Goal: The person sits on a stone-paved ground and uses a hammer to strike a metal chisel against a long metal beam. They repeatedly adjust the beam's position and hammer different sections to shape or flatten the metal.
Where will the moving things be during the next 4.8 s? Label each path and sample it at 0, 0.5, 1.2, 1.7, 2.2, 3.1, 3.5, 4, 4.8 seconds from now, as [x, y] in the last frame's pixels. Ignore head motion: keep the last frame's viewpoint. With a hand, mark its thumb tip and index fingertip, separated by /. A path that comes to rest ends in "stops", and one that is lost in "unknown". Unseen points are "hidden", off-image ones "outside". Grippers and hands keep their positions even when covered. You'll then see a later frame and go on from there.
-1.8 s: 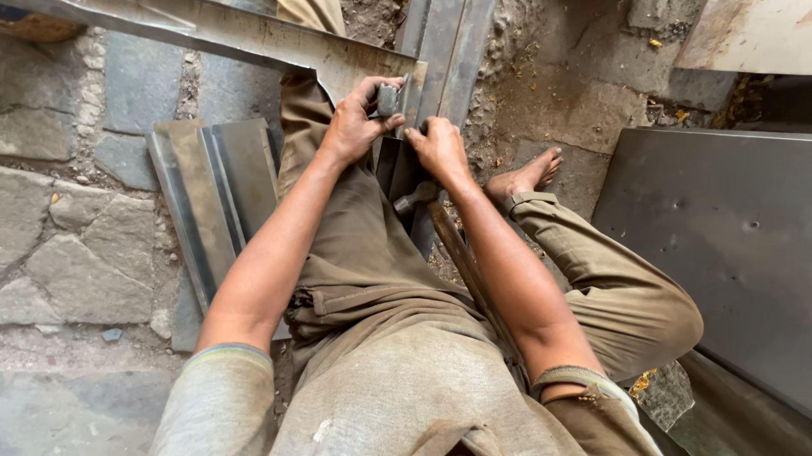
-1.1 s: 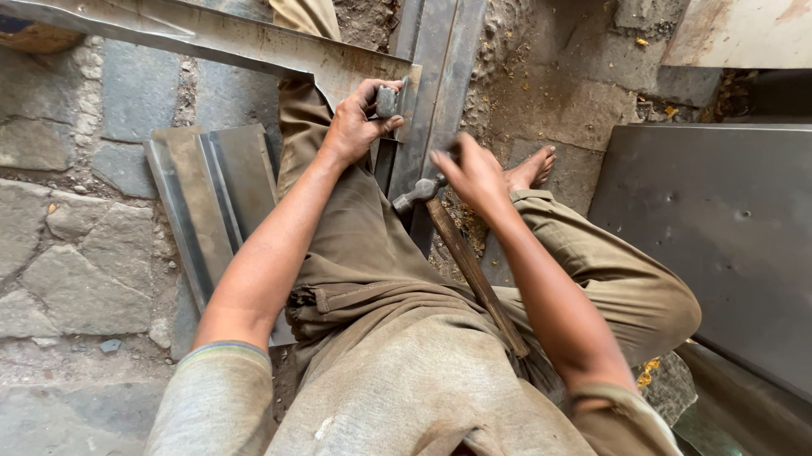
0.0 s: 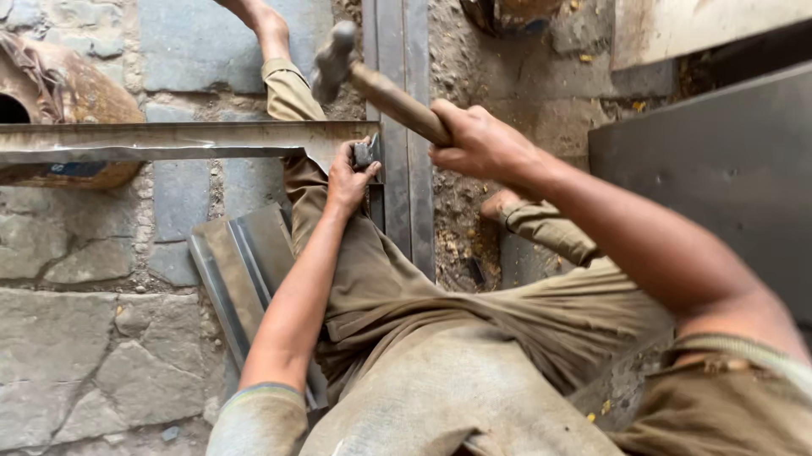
ball-peen hammer with wooden handle: [393, 101] [418, 61] [333, 62] [399, 62] [379, 46] [352, 72] [362, 111] [380, 128] [480, 225]
wide steel chisel: [364, 153] [350, 150] [348, 153] [349, 152] [349, 152] [352, 150] [348, 160] [350, 159] [413, 243]
long metal beam with flared ends: [165, 139] [152, 136] [151, 141] [158, 142] [158, 141] [161, 138] [157, 143] [157, 147] [121, 145]
left hand: [380, 163]/[366, 142] [364, 155]/[352, 156] [362, 156]/[350, 158] [363, 154]/[351, 159] [361, 155]/[351, 159] [362, 157]/[350, 159] [359, 164]/[346, 169] [361, 163]/[347, 170] [155, 162]/[132, 184]
right hand: [437, 152]/[440, 135] [393, 50]/[400, 59] [340, 97]/[342, 67] [375, 90]/[376, 68] [348, 44]/[359, 49] [406, 110]/[408, 83] [390, 123]/[396, 106] [425, 141]/[425, 130] [467, 236]/[473, 234]

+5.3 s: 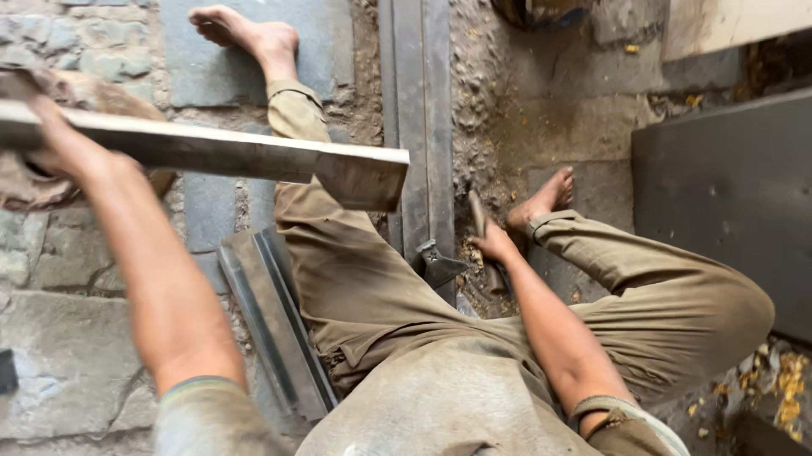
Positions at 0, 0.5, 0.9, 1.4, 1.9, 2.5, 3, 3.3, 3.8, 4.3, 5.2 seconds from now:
ball-peen hammer with wooden handle: [482, 228] hidden hidden hidden hidden hidden hidden hidden hidden [469, 216] [485, 260]
wide steel chisel: [439, 266] [439, 266] [439, 266] [439, 266] [439, 266] [443, 274] [366, 170] [393, 163] [394, 161] [392, 159] [386, 160]
long metal beam with flared ends: [89, 134] [155, 166] [206, 191] [181, 183] [188, 185] [189, 185] [183, 185] [190, 180] [204, 178] [217, 168] [200, 190]
right hand: [470, 235]/[485, 216] [736, 86]/[694, 80] [463, 187]/[470, 167] [412, 190]/[410, 157] [403, 200]/[405, 154] [405, 192]/[406, 145] [408, 196]/[410, 149] [409, 197]/[410, 147] [411, 197]/[411, 147] [466, 203]/[492, 191] [465, 225]/[453, 235]

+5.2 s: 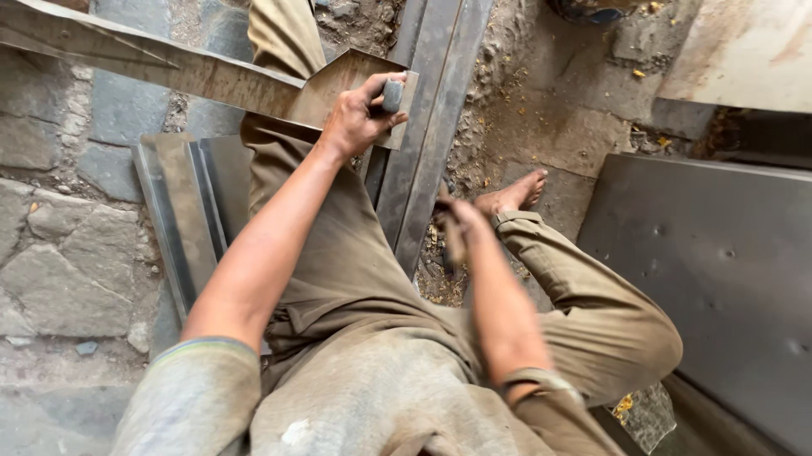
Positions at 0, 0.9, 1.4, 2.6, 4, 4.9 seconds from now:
ball-peen hammer with wooden handle: [452, 231] [739, 305] [451, 284] [427, 257] outside hidden
wide steel chisel: [391, 96] [418, 90] [395, 102] [377, 118] hidden [392, 99]
long metal beam with flared ends: [133, 57] [126, 37] [133, 49] [142, 63] [121, 44] [113, 30]
left hand: [407, 116]/[403, 74] [426, 117]/[428, 74] [404, 126]/[404, 87] [391, 139]/[389, 107] [399, 131]/[399, 114] [406, 105]/[379, 86]
right hand: [443, 189]/[427, 196] [585, 218]/[576, 206] [458, 299]/[459, 307] [403, 154]/[414, 156] [442, 51]/[468, 14] [516, 46]/[543, 25]

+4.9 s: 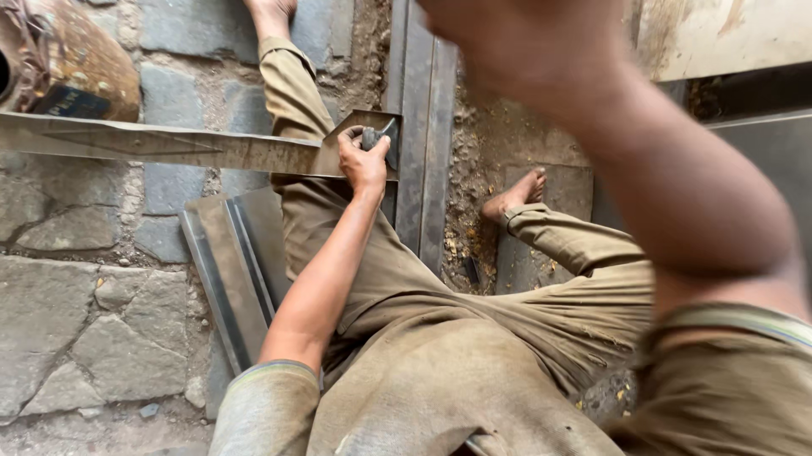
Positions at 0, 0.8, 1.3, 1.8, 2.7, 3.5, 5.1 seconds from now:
ball-peen hammer with wooden handle: hidden [402, 77] [404, 95] [400, 119] [466, 204] [472, 220] [472, 220]
wide steel chisel: [376, 137] [361, 139] [363, 135] [364, 144] [428, 245] stops
long metal beam with flared ends: [146, 142] [150, 156] [140, 152] [140, 140] [161, 152] [413, 41] hidden
left hand: [387, 136]/[361, 128] [378, 137]/[350, 130] [378, 139]/[353, 134] [380, 141]/[351, 135] [279, 195]/[276, 192] outside [287, 347]/[261, 344]
right hand: [440, 51]/[455, 30] [434, 72]/[434, 68] [449, 113]/[444, 96] [435, 119]/[438, 112] [448, 203]/[447, 210] [662, 73]/outside [608, 106]/[619, 90]

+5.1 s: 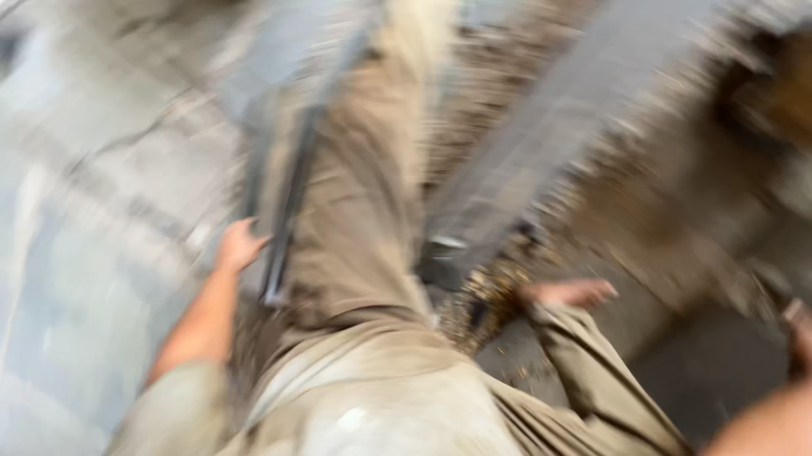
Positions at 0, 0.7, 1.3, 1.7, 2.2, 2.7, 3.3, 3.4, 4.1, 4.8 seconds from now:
ball-peen hammer with wooden handle: [514, 275] [514, 275] [514, 275] [514, 275] [514, 275] [514, 275] [514, 275] [514, 275] [598, 272] [504, 252]
wide steel chisel: [441, 260] [441, 260] [479, 286] [581, 332] [575, 313] [544, 301] [419, 203] [408, 190] [437, 209] [455, 200]
short grey sheet-metal channel: [264, 184] [211, 215] [502, 172] [599, 172] [502, 153] [498, 150] [469, 157] [469, 157] [475, 149] [499, 117]
left hand: [273, 236]/[256, 216] [298, 227]/[284, 223] [494, 191]/[482, 172] [601, 173]/[592, 123] [462, 134]/[444, 124] [463, 161]/[445, 118] [419, 215]/[420, 183] [413, 206]/[411, 177] [442, 222]/[437, 195] [462, 210]/[455, 208]
right hand: [751, 286]/[777, 280] [555, 285]/[567, 270] [472, 279]/[503, 282] [585, 324]/[603, 331] [583, 312]/[608, 320] [546, 297]/[578, 302] [475, 237]/[497, 209] [531, 218]/[550, 206] [578, 265]/[598, 264] [524, 231]/[524, 219]

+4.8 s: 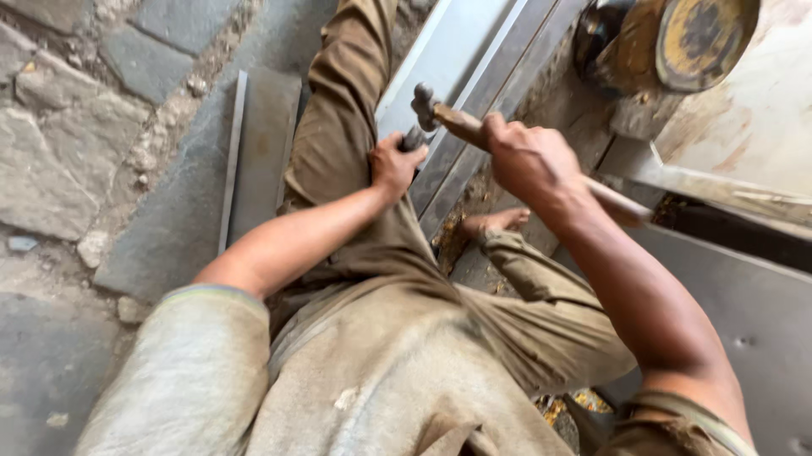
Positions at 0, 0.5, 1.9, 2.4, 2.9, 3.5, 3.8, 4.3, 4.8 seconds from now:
ball-peen hammer with wooden handle: [501, 142] outside [616, 419] [621, 440] [614, 425] [647, 384] [645, 364] [640, 407] [578, 435]
wide steel chisel: [414, 139] [460, 62] [523, 56] [464, 73] [413, 87] [425, 97] [419, 92] [413, 8] [358, 46]
short grey sheet-metal channel: [450, 51] [453, 41] [477, 58] [544, 87] [450, 75] [452, 86] [450, 80] outside [419, 53]
left hand: [424, 145]/[416, 146] [472, 69]/[456, 67] [522, 74]/[516, 60] [522, 75]/[526, 79] [437, 81]/[434, 80] [427, 104]/[414, 90] [416, 101]/[408, 88] [432, 0]/outside [382, 50]/[376, 31]
right hand: [507, 130]/[503, 122] [584, 37]/[595, 23] [593, 404]/[601, 406] [598, 420]/[606, 423] [592, 409]/[600, 414] [615, 349]/[622, 357] [632, 334]/[638, 340] [597, 375]/[601, 381] [552, 421]/[555, 428]

